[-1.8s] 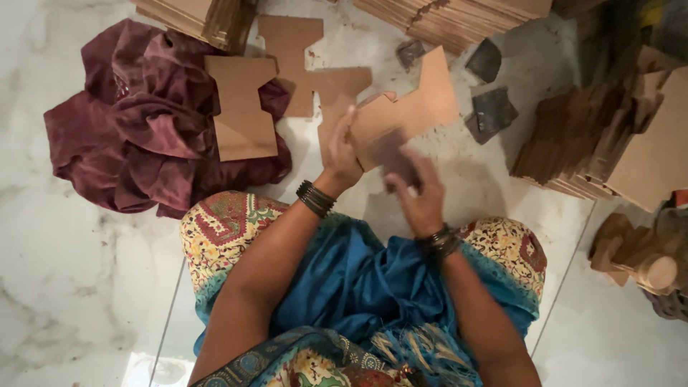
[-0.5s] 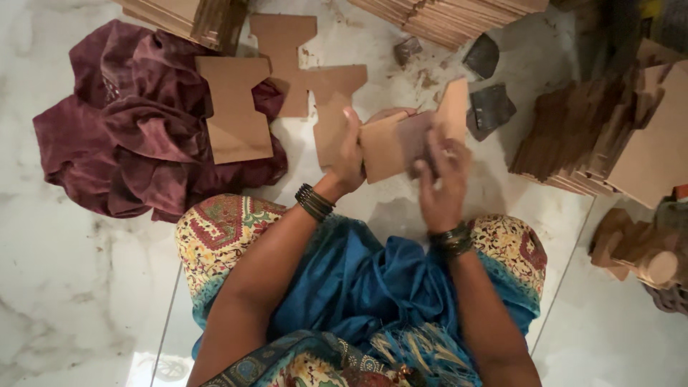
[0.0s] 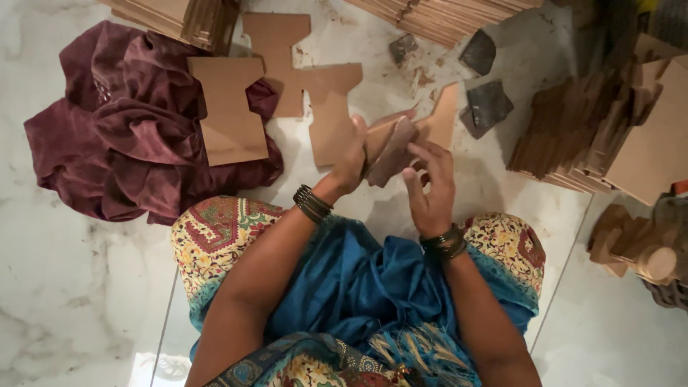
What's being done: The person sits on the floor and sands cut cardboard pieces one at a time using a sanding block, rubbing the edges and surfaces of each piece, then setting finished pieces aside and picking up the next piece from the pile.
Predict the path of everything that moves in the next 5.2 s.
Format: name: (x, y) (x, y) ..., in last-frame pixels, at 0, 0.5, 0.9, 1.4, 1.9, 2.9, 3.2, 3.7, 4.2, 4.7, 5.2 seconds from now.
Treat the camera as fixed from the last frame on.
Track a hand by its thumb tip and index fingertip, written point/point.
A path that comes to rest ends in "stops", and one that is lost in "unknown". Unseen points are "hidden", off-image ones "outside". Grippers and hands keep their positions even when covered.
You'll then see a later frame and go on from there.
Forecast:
notched brown cardboard piece: (414, 134) (417, 135) (418, 137) (423, 142) (423, 135) (404, 109) (410, 116) (418, 96) (383, 131) (394, 148) (386, 117)
purplish-brown sanding block: (392, 153) (427, 142) (420, 142) (435, 140) (470, 132) (461, 138) (493, 134) (463, 146) (445, 141) (379, 165) (415, 147)
left hand: (364, 115)/(416, 118) (362, 117)/(419, 113) (354, 116)/(420, 116) (390, 132)/(416, 126) (376, 114)/(400, 115) (345, 95)/(370, 95) (355, 95)/(379, 97) (368, 111)/(380, 94) (357, 133)/(379, 122) (376, 108)/(394, 110) (340, 94)/(376, 86)
right hand: (402, 172)/(412, 144) (407, 166)/(428, 133) (402, 167)/(421, 133) (417, 163)/(442, 129) (449, 157)/(471, 125) (448, 161)/(469, 128) (486, 154)/(504, 122) (481, 153)/(472, 124) (459, 146)/(455, 126) (367, 190)/(383, 152) (399, 171)/(418, 134)

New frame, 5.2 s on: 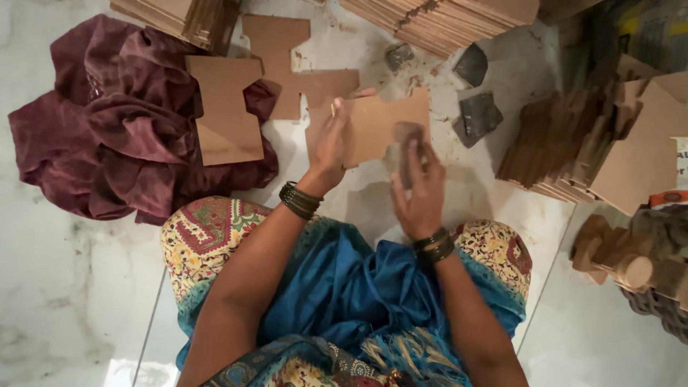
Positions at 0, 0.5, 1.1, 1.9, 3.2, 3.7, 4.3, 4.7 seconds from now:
notched brown cardboard piece: (382, 124) (389, 117) (416, 142) (420, 157) (418, 148) (418, 150) (409, 151) (406, 146)
purplish-brown sanding block: (409, 154) (403, 157) (408, 156) (411, 160) (447, 145) (463, 143) (431, 151) (443, 150)
left hand: (337, 98)/(372, 93) (336, 100)/(372, 88) (390, 138)/(414, 123) (391, 175)/(414, 153) (389, 163)/(413, 143) (390, 161)/(408, 149) (395, 172)/(407, 143) (398, 161)/(408, 138)
right hand: (393, 177)/(412, 141) (389, 181)/(403, 144) (390, 184)/(410, 148) (394, 187)/(414, 150) (442, 173)/(454, 139) (452, 167)/(473, 136) (433, 176)/(435, 145) (441, 173)/(448, 142)

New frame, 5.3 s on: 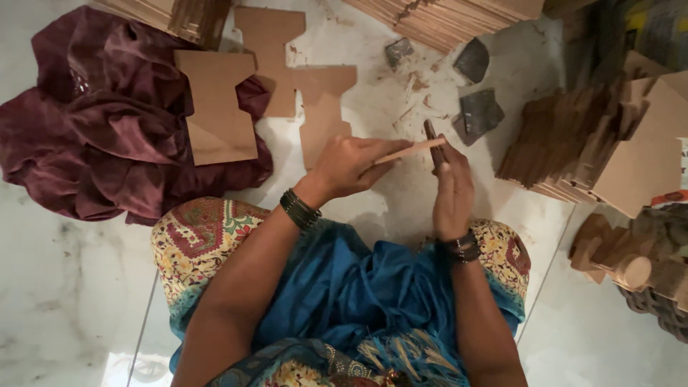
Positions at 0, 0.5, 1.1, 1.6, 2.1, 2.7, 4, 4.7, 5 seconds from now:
notched brown cardboard piece: (409, 152) (419, 154) (416, 160) (377, 131) (366, 121) (361, 123) (360, 120) (350, 109) (357, 116)
purplish-brown sanding block: (434, 147) (399, 163) (450, 149) (393, 176) (397, 171) (423, 158) (446, 149) (387, 160) (431, 156)
left hand: (395, 164)/(408, 143) (389, 168)/(394, 153) (390, 173)/(413, 146) (387, 146)/(410, 126) (378, 136)/(399, 120) (378, 140)/(400, 125) (382, 145)/(401, 129) (371, 128)/(392, 116) (379, 136)/(399, 123)
right hand: (449, 163)/(447, 139) (394, 201)/(399, 167) (446, 180)/(449, 148) (406, 209)/(400, 181) (409, 203)/(404, 176) (427, 191)/(426, 161) (433, 190)/(442, 155) (392, 197)/(393, 166) (419, 195)/(432, 161)

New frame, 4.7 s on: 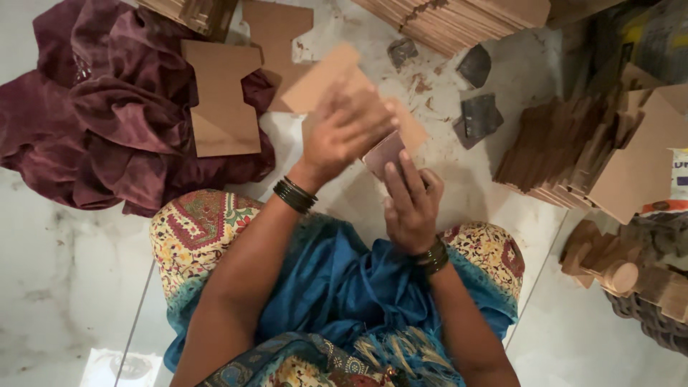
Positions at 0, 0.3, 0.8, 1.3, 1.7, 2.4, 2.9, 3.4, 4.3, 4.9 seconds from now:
notched brown cardboard piece: (355, 108) (360, 115) (362, 115) (363, 117) (351, 108) (347, 103) (329, 89) (341, 97) (389, 133) (373, 162)
purplish-brown sanding block: (388, 159) (433, 157) (450, 149) (451, 146) (431, 150) (429, 156) (412, 167) (400, 166) (448, 149) (429, 188)
left hand: (374, 127)/(396, 116) (381, 135)/(402, 123) (380, 132)/(403, 123) (386, 138)/(404, 128) (379, 131)/(390, 119) (367, 127)/(389, 110) (345, 119)/(365, 90) (360, 119)/(378, 102) (393, 151)/(416, 136) (361, 172)/(366, 145)
right hand: (392, 196)/(394, 166) (419, 195)/(434, 162) (433, 186)/(451, 154) (434, 183)/(453, 150) (425, 183)/(431, 152) (423, 192)/(435, 159) (406, 202)/(418, 174) (407, 202)/(412, 170) (441, 178)/(457, 156) (421, 217)/(434, 190)

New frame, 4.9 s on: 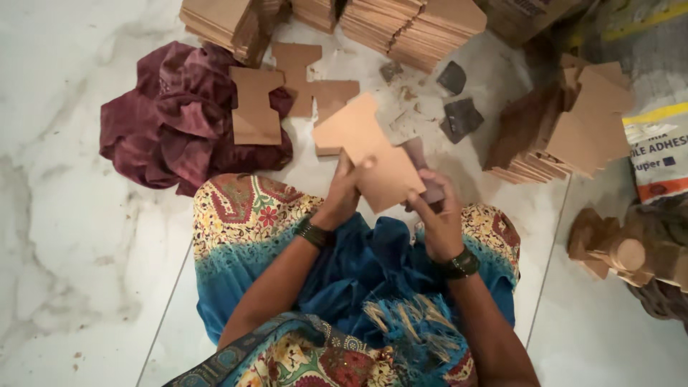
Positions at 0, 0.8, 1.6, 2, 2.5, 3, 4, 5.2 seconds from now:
notched brown cardboard piece: (371, 151) (382, 151) (405, 168) (407, 170) (409, 185) (408, 186) (428, 179) (407, 183)
purplish-brown sanding block: (419, 169) (425, 159) (449, 160) (463, 163) (434, 160) (424, 165) (411, 161) (455, 155)
left hand: (362, 159)/(366, 141) (394, 157)/(378, 178) (406, 179)/(417, 159) (408, 179)/(415, 159) (409, 196)/(423, 172) (406, 194)/(416, 176) (407, 195)/(412, 190) (408, 182)/(405, 181)
right hand: (415, 193)/(424, 171) (424, 176)/(431, 147) (438, 179)/(463, 149) (450, 180)/(478, 153) (439, 176)/(442, 155) (427, 179)/(428, 157) (412, 183)/(416, 156) (457, 169)/(473, 144)

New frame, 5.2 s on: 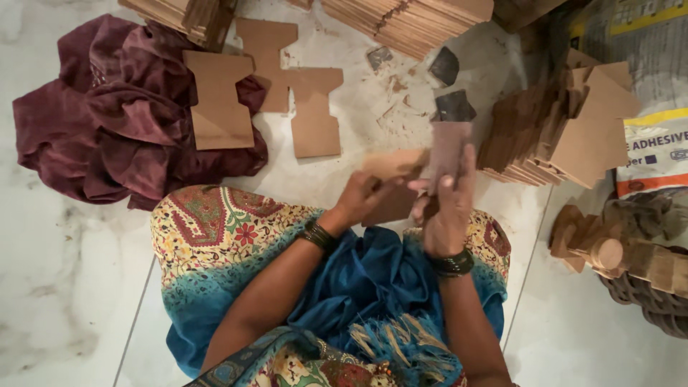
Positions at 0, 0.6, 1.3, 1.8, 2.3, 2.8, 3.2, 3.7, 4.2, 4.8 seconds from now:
notched brown cardboard piece: (394, 183) (390, 177) (390, 183) (390, 184) (360, 151) (337, 141) (326, 138) (313, 133) (311, 128) (328, 125)
purplish-brown sanding block: (449, 159) (445, 164) (460, 162) (441, 161) (379, 194) (370, 208) (372, 200) (359, 203) (374, 175) (371, 173)
left hand: (395, 183)/(392, 181) (393, 173)/(376, 190) (395, 182)/(389, 183) (394, 180)/(388, 183) (309, 142)/(362, 111) (290, 143)/(332, 109) (275, 144)/(322, 107) (261, 145)/(310, 101) (287, 122)/(307, 96) (307, 122)/(322, 98)
right hand: (452, 177)/(468, 145) (444, 183)/(459, 152) (443, 180)/(487, 151) (434, 182)/(466, 149) (391, 209)/(393, 182) (384, 218)/(381, 192) (380, 218)/(380, 188) (377, 214)/(378, 185) (378, 199)/(389, 162) (372, 204)/(381, 171)

